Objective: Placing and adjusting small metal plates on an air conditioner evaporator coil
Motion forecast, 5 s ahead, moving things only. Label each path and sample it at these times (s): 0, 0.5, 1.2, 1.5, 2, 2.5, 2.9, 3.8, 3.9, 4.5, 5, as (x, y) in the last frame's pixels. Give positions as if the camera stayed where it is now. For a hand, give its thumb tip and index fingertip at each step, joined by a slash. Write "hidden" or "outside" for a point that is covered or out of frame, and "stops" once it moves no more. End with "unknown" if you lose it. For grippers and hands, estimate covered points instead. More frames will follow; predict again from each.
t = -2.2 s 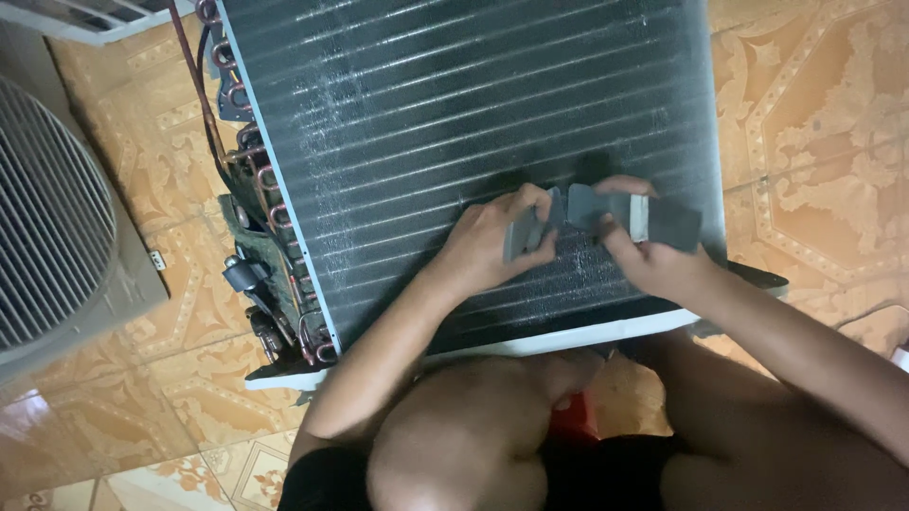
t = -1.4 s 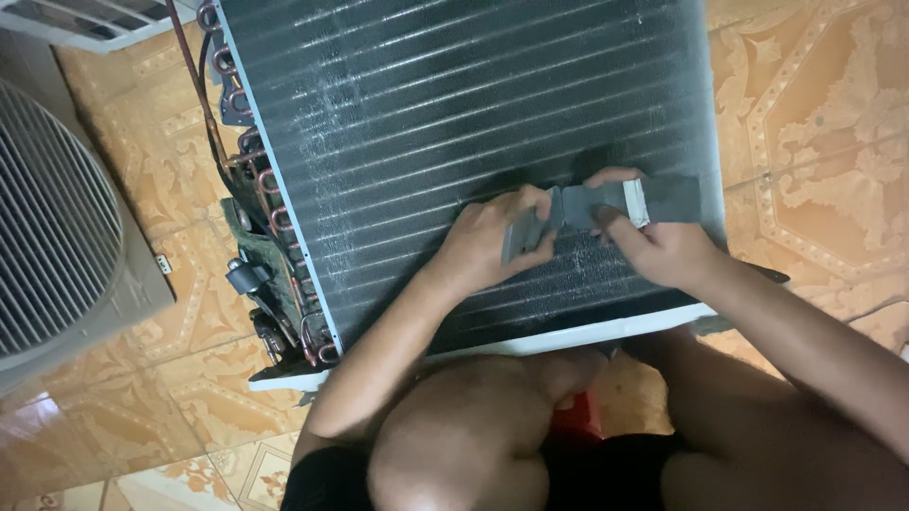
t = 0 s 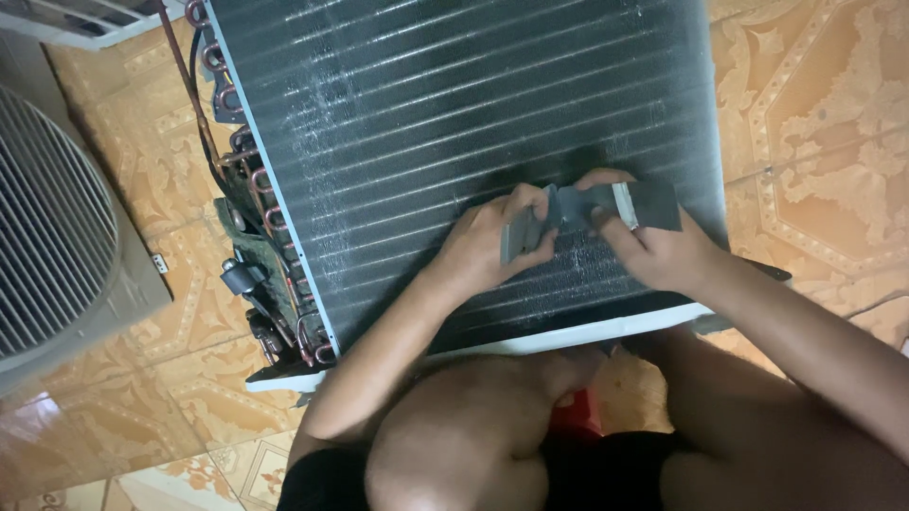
right hand: (595, 206)/(573, 188) (598, 208)/(579, 191) (600, 204)/(581, 199) (598, 206)/(585, 220) (602, 208)/(584, 199) (598, 205)/(584, 195) (596, 206)/(580, 193) (596, 199)/(581, 200) (593, 206)/(579, 192) (596, 211)/(585, 196) (603, 207)/(589, 202)

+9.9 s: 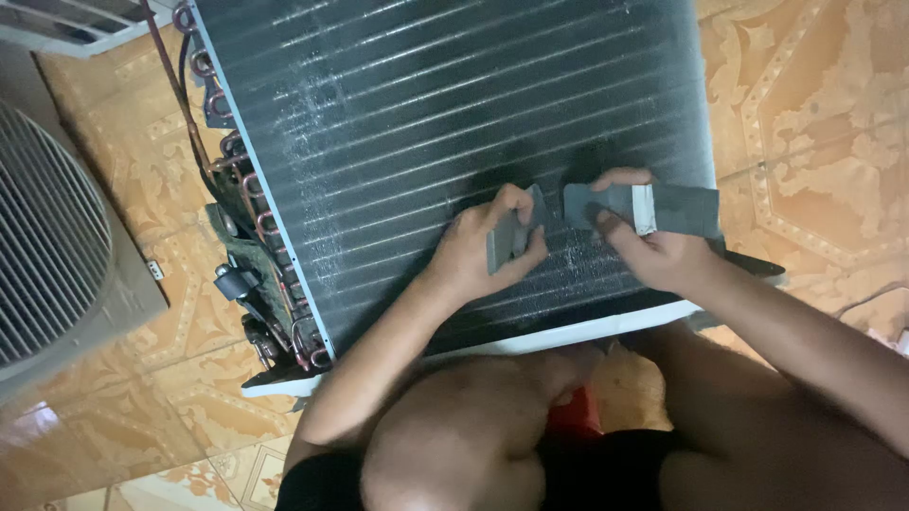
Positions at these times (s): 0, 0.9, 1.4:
gray metal plate with white band: (641, 209) (622, 226) (622, 221)
right hand: (600, 216)/(594, 195) (583, 229)/(585, 204) (587, 229)/(589, 198)

